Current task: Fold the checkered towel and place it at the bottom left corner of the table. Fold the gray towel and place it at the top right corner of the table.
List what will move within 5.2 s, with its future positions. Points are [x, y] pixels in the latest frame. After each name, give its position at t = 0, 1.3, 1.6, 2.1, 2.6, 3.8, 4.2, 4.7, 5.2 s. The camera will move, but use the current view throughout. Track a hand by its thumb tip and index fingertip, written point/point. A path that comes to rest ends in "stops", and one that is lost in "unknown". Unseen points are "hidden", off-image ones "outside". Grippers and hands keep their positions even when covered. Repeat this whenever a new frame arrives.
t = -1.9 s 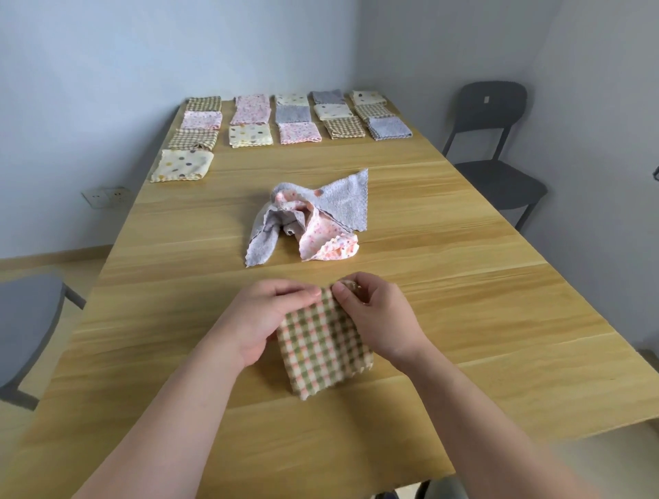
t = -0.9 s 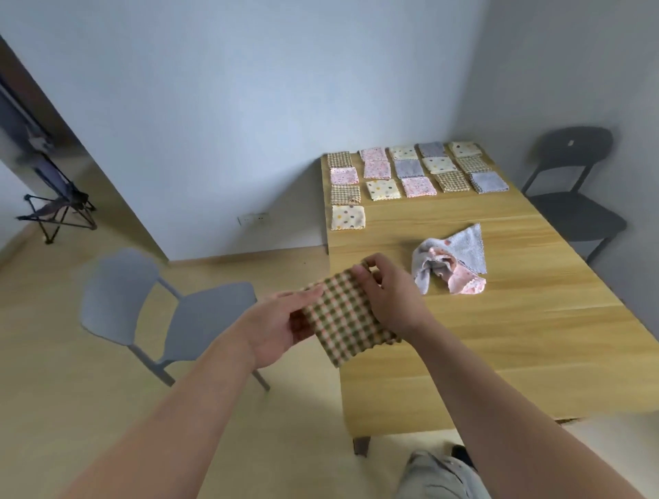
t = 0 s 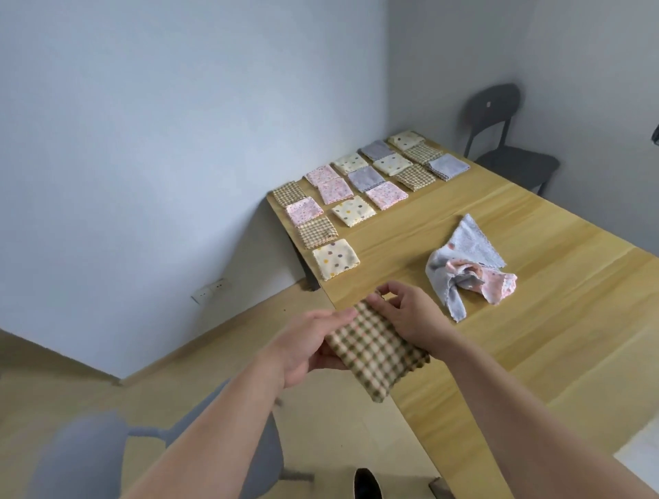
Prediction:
green and brown checkered towel: [376, 348] [378, 243] [379, 237] stops
gray speckled towel with orange spot: [465, 247] [465, 247] [465, 247] [465, 247] [465, 247] [465, 247] [465, 247] [467, 249] [563, 269]
left hand: [359, 312]/[364, 323] [365, 219]/[370, 221] [371, 218]/[374, 222] [416, 251]/[420, 259] [478, 314]/[485, 318] [499, 293]/[506, 293] [541, 282]/[548, 281] [520, 291]/[527, 289] [600, 312]/[605, 309]
right hand: [365, 292]/[369, 301] [381, 236]/[389, 240] [395, 237]/[400, 241] [441, 280]/[441, 277] [526, 334]/[520, 328] [550, 287]/[540, 286] [561, 270]/[544, 270] [517, 267]/[497, 269] [621, 255]/[612, 254]

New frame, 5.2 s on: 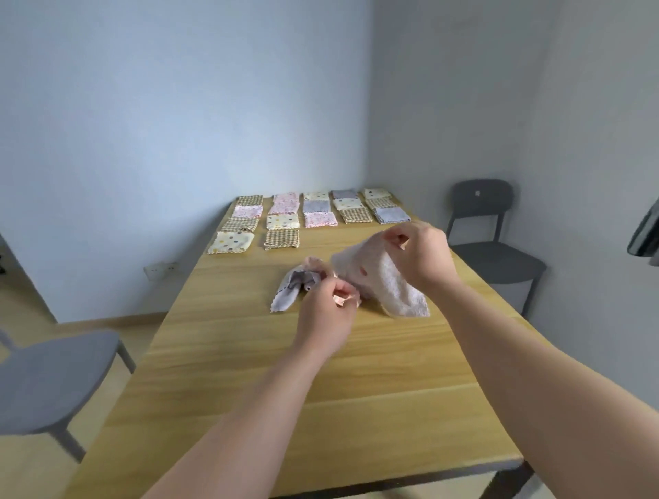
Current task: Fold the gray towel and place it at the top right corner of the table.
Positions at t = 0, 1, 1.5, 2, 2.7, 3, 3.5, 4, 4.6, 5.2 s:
gray speckled towel with orange spot: [375, 273] [414, 309] [399, 316] [375, 289] [366, 357] stops
left hand: [354, 297]/[355, 291] [394, 264]/[395, 264] [357, 263]/[352, 271] [315, 279]/[320, 271] [313, 391]/[323, 384] [312, 386]/[319, 380] [315, 340]/[320, 338] [319, 327]/[320, 325] [316, 329]/[315, 326] [315, 335]/[321, 334]
right hand: [392, 240]/[385, 238] [450, 237]/[454, 242] [451, 239]/[470, 261] [446, 263]/[446, 278] [435, 378]/[443, 391] [440, 379]/[447, 393] [427, 341]/[427, 351] [419, 336]/[421, 336] [419, 329]/[418, 327] [414, 339]/[411, 326]

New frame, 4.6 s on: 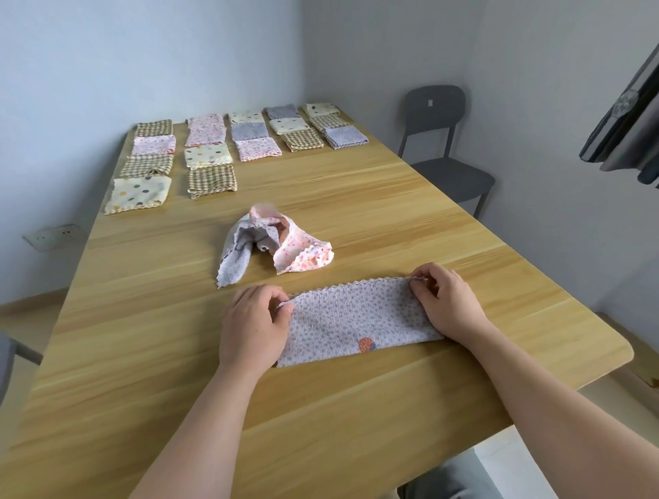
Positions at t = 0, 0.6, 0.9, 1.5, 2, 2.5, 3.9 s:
gray speckled towel with orange spot: [357, 321] [357, 325] [354, 323] [356, 320] [354, 288] [356, 299] [352, 318]
left hand: [287, 304]/[286, 301] [286, 312]/[294, 310] [295, 302]/[292, 299] [292, 298]/[292, 293] [280, 265]/[284, 261] [272, 272]/[273, 269] [343, 316]/[325, 283]
right hand: [412, 282]/[411, 280] [409, 296]/[403, 280] [410, 284]/[411, 291] [412, 281]/[411, 285] [424, 253]/[422, 260] [425, 245]/[425, 260] [373, 307]/[362, 287]

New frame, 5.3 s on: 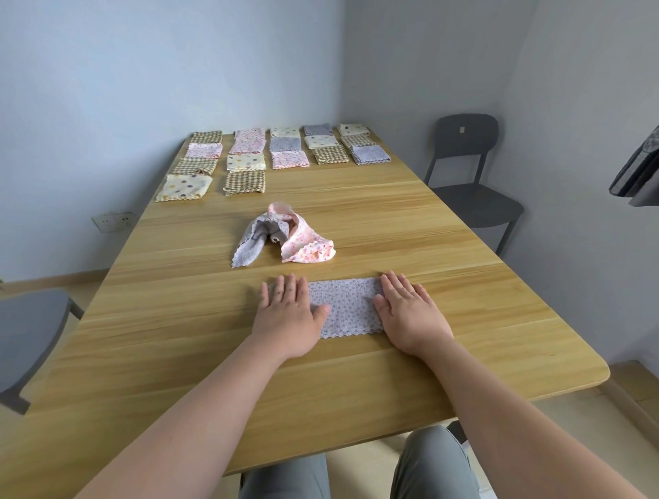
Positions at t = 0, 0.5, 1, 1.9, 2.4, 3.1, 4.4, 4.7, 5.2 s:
gray speckled towel with orange spot: [346, 307] [356, 304] [355, 299] [382, 303] [392, 302] [353, 315] [326, 314] [353, 314] [351, 314]
left hand: [322, 298]/[302, 272] [380, 311]/[345, 272] [391, 326]/[344, 272] [410, 329]/[362, 275] [435, 330]/[374, 273] [303, 285]/[314, 271] [290, 290]/[303, 276] [342, 299]/[349, 278] [340, 317]/[332, 282]
right hand: [380, 294]/[385, 273] [390, 292]/[400, 278] [386, 266]/[390, 256] [442, 266]/[418, 249] [425, 276]/[407, 254] [388, 282]/[373, 259] [337, 285]/[332, 262] [371, 289]/[361, 277] [366, 300]/[359, 281]

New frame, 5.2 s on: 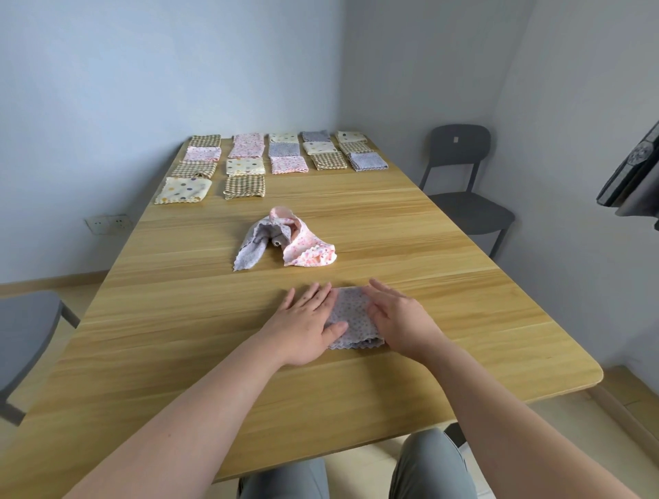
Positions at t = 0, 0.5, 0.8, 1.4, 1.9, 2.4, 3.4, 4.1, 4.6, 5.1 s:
gray speckled towel with orange spot: [353, 317] [355, 314] [353, 313] [355, 314] [354, 313] [349, 313] [349, 313] [364, 318] [342, 325] [438, 252]
left hand: [344, 320]/[335, 285] [359, 345]/[357, 317] [353, 324]/[350, 329] [349, 312]/[345, 317] [352, 329]/[354, 314] [346, 321]/[352, 318] [343, 324]/[346, 326] [354, 310]/[374, 298] [354, 290]/[374, 278] [426, 229]/[429, 217]
right hand: [369, 303]/[361, 284] [385, 348]/[383, 327] [374, 361]/[364, 356] [349, 343]/[363, 339] [364, 339]/[369, 338] [369, 343]/[374, 344] [378, 348]/[383, 350] [376, 325]/[378, 331] [376, 321]/[383, 325] [470, 243]/[469, 245]

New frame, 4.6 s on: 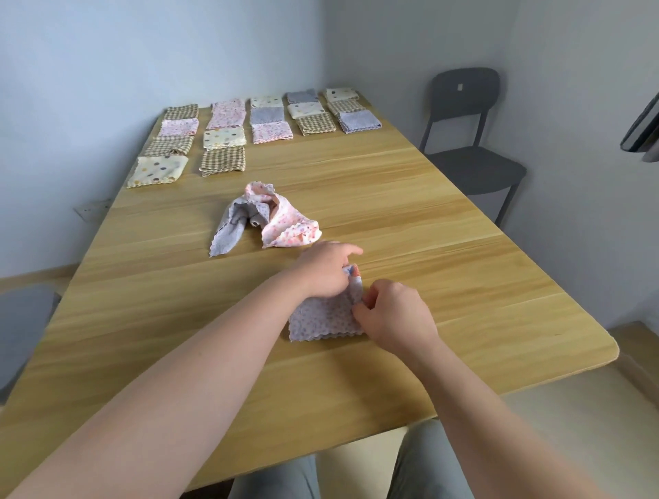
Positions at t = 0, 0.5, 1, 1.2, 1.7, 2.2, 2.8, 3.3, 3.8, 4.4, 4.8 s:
gray speckled towel with orange spot: [327, 310] [423, 228] outside outside outside [528, 43] [349, 98] [281, 142] [277, 149] stops
left hand: [338, 271]/[362, 255] [407, 201]/[412, 186] outside outside outside [516, 40]/[522, 26] [330, 84]/[334, 75] [261, 146]/[257, 139] [279, 149]/[275, 143] [420, 156]/[395, 166] [468, 179]/[457, 190]
right hand: [362, 305]/[369, 310] [462, 214]/[461, 216] outside outside outside [556, 27]/[545, 34] [366, 98]/[362, 101] [296, 136]/[297, 135] [324, 142]/[324, 140] [423, 137]/[426, 139] [458, 170]/[459, 175]

